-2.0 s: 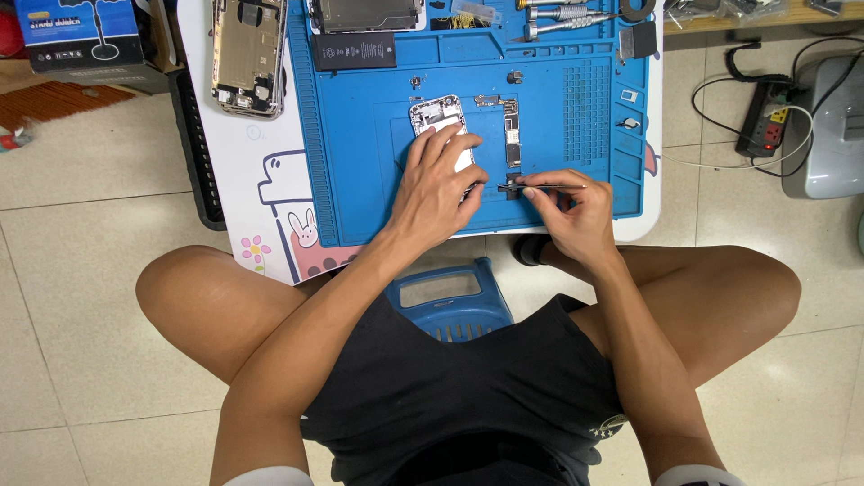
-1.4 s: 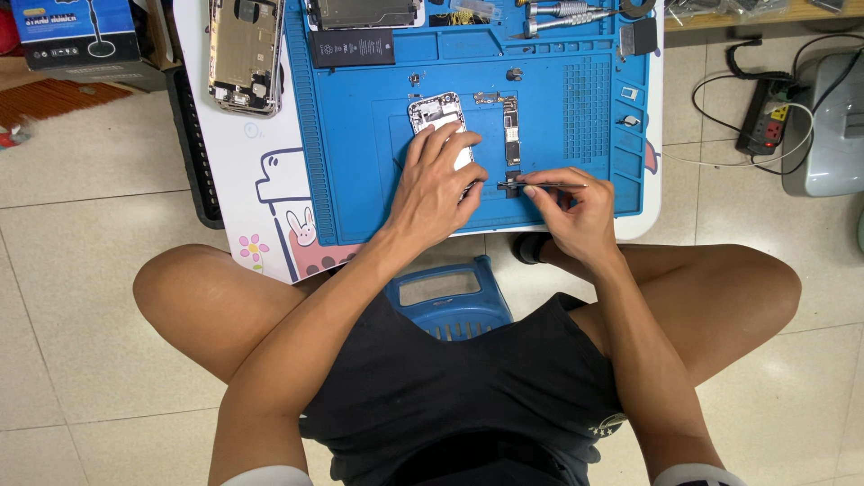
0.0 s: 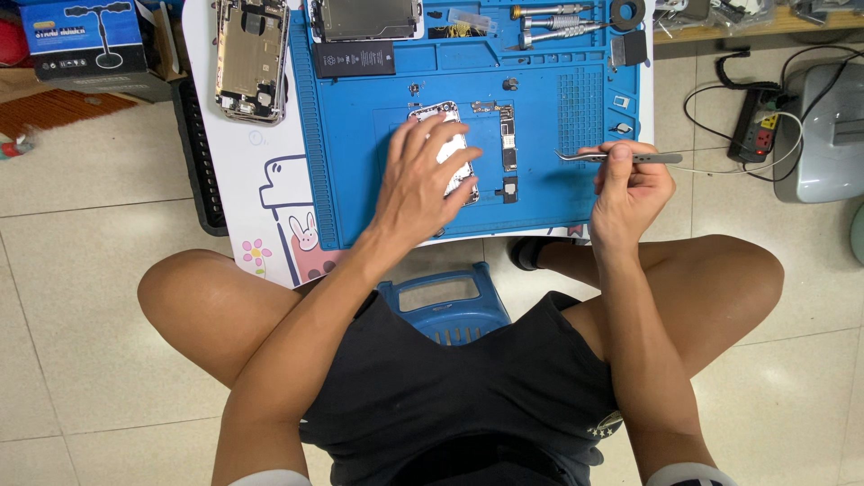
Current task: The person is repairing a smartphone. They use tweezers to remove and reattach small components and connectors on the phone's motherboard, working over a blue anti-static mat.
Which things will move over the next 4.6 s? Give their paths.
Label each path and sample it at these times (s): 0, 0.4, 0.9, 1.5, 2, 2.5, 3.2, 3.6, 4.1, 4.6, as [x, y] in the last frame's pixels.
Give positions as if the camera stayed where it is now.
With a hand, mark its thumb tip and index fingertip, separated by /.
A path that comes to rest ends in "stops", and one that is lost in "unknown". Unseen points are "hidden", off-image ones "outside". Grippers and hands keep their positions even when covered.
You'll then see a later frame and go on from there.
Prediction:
curved metal tweezers: [620, 158] [628, 194] [574, 157] [534, 125] [532, 118] [495, 133] [511, 111] [521, 116] [528, 134] [519, 137]
left hand: [471, 178]/[476, 156] [408, 150]/[400, 132] [440, 210]/[428, 140] [448, 221]/[453, 128] [451, 215]/[441, 113] [433, 172]/[417, 124] [434, 191]/[424, 125] [435, 190]/[427, 124] [437, 190]/[427, 127] [437, 191]/[430, 135]
right hand: [620, 142]/[602, 150] [662, 164]/[600, 200] [575, 142]/[557, 152] [535, 123]/[526, 113] [536, 117]/[527, 108] [491, 132]/[482, 118] [527, 110]/[513, 98] [536, 116]/[523, 108] [544, 134]/[530, 127] [534, 137]/[521, 131]

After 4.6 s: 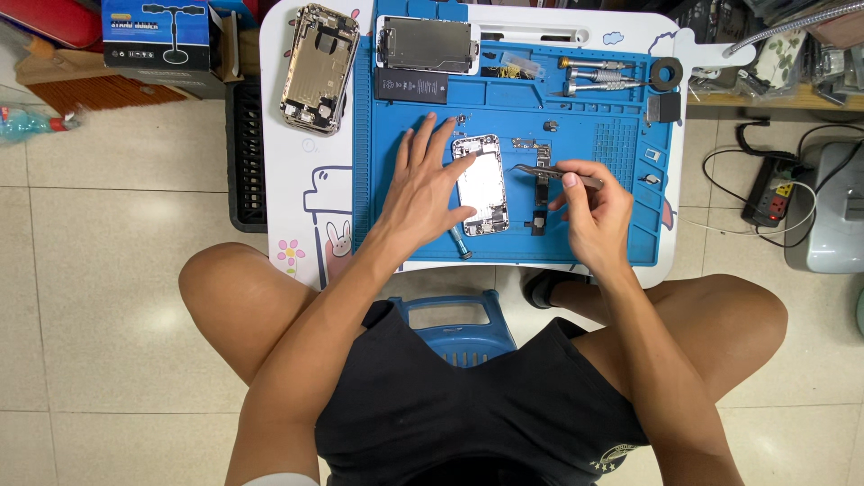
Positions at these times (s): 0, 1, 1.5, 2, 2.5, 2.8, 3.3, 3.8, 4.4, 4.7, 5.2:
curved metal tweezers: [558, 174] [540, 156] [530, 172] [538, 160] [543, 165] [543, 162] [527, 166] [522, 166] [518, 171] stops
left hand: [470, 215]/[471, 162] [469, 214]/[469, 159] [469, 214]/[475, 157] [468, 215]/[480, 161] [459, 220]/[478, 166] [455, 223]/[474, 170] [454, 225]/[472, 175] [452, 223]/[467, 181] [451, 222]/[466, 183] [452, 223]/[469, 174] [453, 223]/[469, 172]
right hand: [572, 175]/[560, 168] [540, 158]/[538, 150] [521, 167]/[521, 156] [535, 158]/[527, 149] [537, 166]/[532, 153] [539, 167]/[532, 153] [516, 163]/[515, 160] [512, 166]/[510, 161] [506, 170]/[509, 167] stops

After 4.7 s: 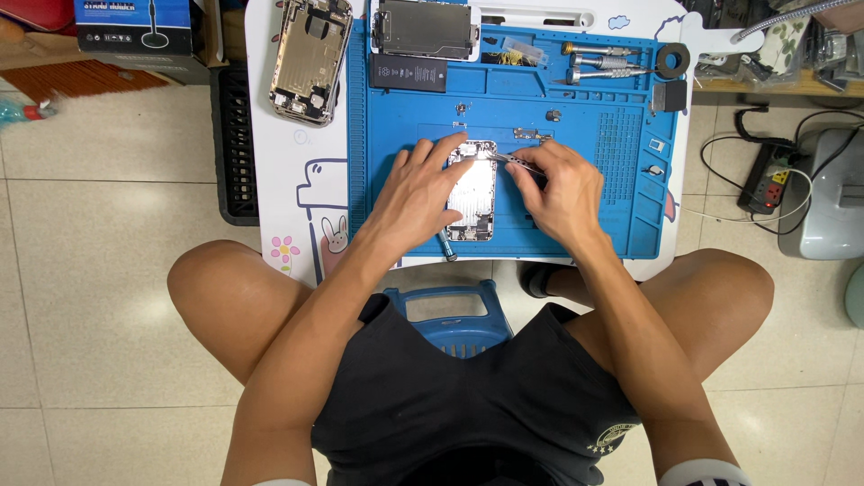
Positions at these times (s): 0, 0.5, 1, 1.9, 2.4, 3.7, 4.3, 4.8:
curved metal tweezers: [521, 163] [520, 163] [517, 161] [520, 158] [526, 155] [541, 174] [646, 186] [631, 191]
left hand: [453, 217]/[471, 166] [453, 218]/[471, 164] [452, 217]/[472, 164] [452, 218]/[462, 182] [453, 218]/[470, 166] [452, 217]/[472, 167] [473, 220]/[473, 211] [468, 221]/[463, 218]
right hand: [512, 160]/[513, 161] [513, 159]/[513, 165] [512, 153]/[509, 164] [516, 150]/[510, 164] [525, 147]/[521, 160] [534, 170]/[536, 171] [641, 183]/[647, 177] [625, 181]/[630, 179]

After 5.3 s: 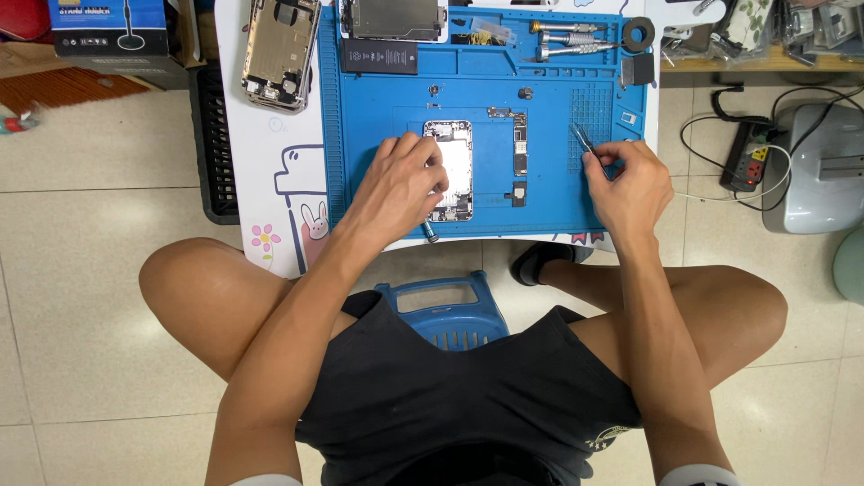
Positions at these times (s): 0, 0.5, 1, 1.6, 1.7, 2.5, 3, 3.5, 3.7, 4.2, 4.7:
blue precision screwdriver: [428, 229] [428, 229] [416, 225] [473, 200] [481, 191] [571, 134] [553, 136] [485, 186] [484, 187] [475, 190] [462, 200]
left hand: [432, 199]/[431, 196] [404, 195]/[407, 205] [399, 216]/[395, 223] [459, 211]/[457, 208] [449, 210]/[453, 202] [439, 221]/[434, 197] [443, 216]/[440, 192] stops
right hand: [594, 154]/[600, 149] [574, 146]/[574, 144] [513, 178]/[510, 178] [472, 201]/[473, 196] [484, 185]/[481, 184] [594, 124]/[578, 129] [571, 124]/[560, 132] [475, 183]/[480, 185] [475, 184]/[480, 186] [466, 186]/[472, 185] [463, 197]/[471, 198]

